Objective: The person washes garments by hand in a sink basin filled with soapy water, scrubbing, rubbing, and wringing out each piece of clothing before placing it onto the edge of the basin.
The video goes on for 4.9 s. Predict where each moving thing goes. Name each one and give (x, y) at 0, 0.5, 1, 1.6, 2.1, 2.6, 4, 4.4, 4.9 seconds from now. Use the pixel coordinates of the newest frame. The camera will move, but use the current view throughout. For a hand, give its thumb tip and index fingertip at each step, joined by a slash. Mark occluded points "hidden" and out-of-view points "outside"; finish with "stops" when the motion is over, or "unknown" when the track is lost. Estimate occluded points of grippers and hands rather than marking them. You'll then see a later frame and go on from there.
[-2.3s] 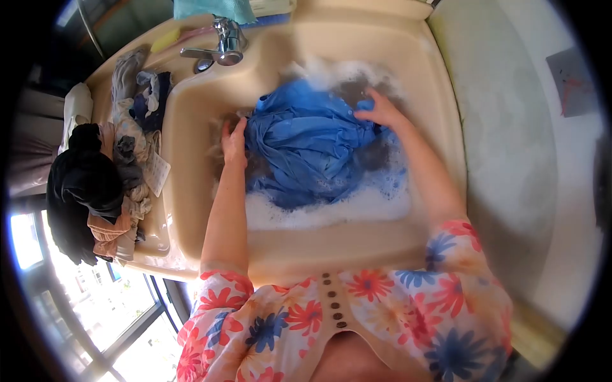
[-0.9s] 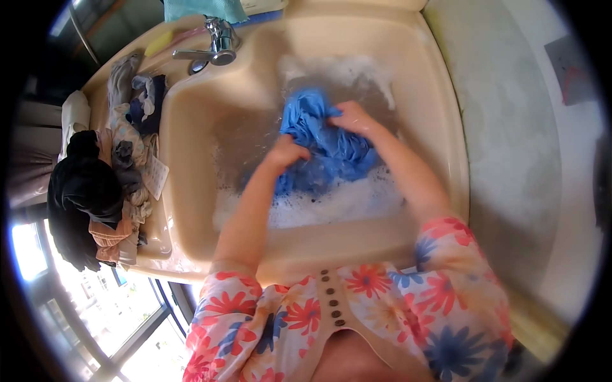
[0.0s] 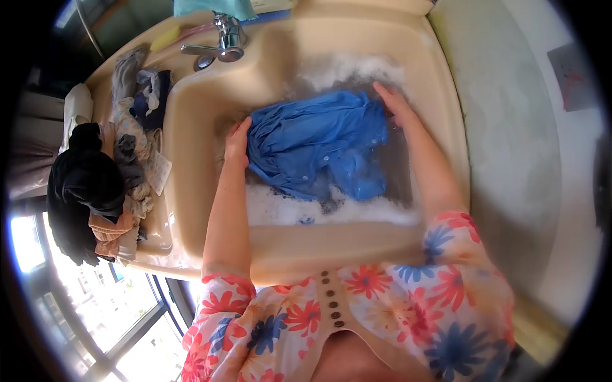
blue button-up shirt: (318, 143) (315, 150) (318, 153) (312, 146) (314, 155) (314, 144) (311, 157) (320, 154) (314, 133)
left hand: (258, 114)/(258, 117) (255, 107)/(272, 111) (275, 110)/(283, 113) (255, 114)/(264, 113) (291, 117)/(300, 123) (300, 114)/(302, 107) (281, 113)/(290, 113) (290, 115)/(291, 113) (251, 134)/(247, 124)
right hand: (362, 91)/(364, 97) (320, 111)/(320, 105) (324, 99)/(330, 99) (344, 98)/(347, 96) (299, 104)/(314, 100) (318, 89)/(323, 73) (306, 104)/(312, 103) (301, 120)/(304, 118) (365, 89)/(368, 91)

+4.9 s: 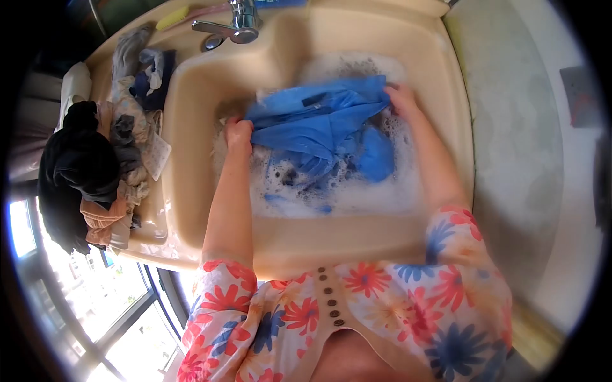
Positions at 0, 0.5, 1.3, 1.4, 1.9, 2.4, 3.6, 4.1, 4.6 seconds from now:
blue button-up shirt: (320, 124) (314, 135) (328, 151) (323, 139) (321, 126) (317, 98) (354, 123) (389, 116) (357, 121)
left hand: (255, 121)/(251, 111) (279, 101)/(286, 99) (292, 130)/(284, 128) (273, 115)/(271, 111) unknown
right hand: (375, 85)/(377, 87) (323, 105)/(328, 97) (350, 114)/(353, 106) (358, 112)/(361, 107) unknown

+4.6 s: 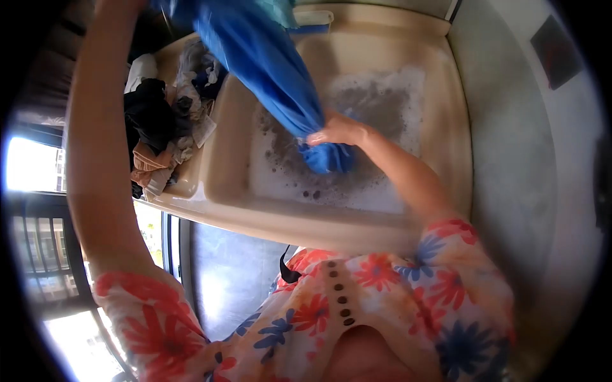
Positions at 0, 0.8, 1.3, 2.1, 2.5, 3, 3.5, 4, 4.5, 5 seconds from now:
blue button-up shirt: (347, 111) (355, 126) (327, 86) (293, 107) (348, 115) (340, 107) (347, 111) (332, 101) (344, 99) (343, 116)

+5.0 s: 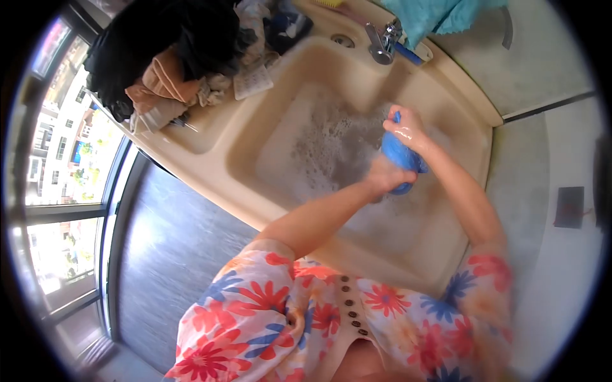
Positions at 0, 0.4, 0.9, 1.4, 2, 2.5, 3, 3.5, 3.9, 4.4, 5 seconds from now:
blue button-up shirt: (402, 155) (380, 141) (330, 37) (155, 52) (156, 53) (122, 56) stops
light gray garment: outside outside outside outside outside (347, 123) (343, 164) (332, 130) (345, 143) (345, 152) (343, 148)
left hand: (413, 178)/(404, 158) (389, 171)/(367, 139) outside (165, 1)/outside outside (201, 4)/outside (335, 148)/(335, 140) (337, 125)/(345, 128) (328, 113)/(319, 117) (341, 113)/(342, 121) (329, 113)/(324, 118)
right hand: (386, 123)/(391, 121) (382, 115)/(386, 116) (388, 83)/(354, 81) outside outside (358, 106)/(356, 96) (357, 174)/(358, 165) (313, 135)/(319, 132) (389, 145)/(389, 150) (356, 132)/(359, 134) (380, 141)/(385, 146)

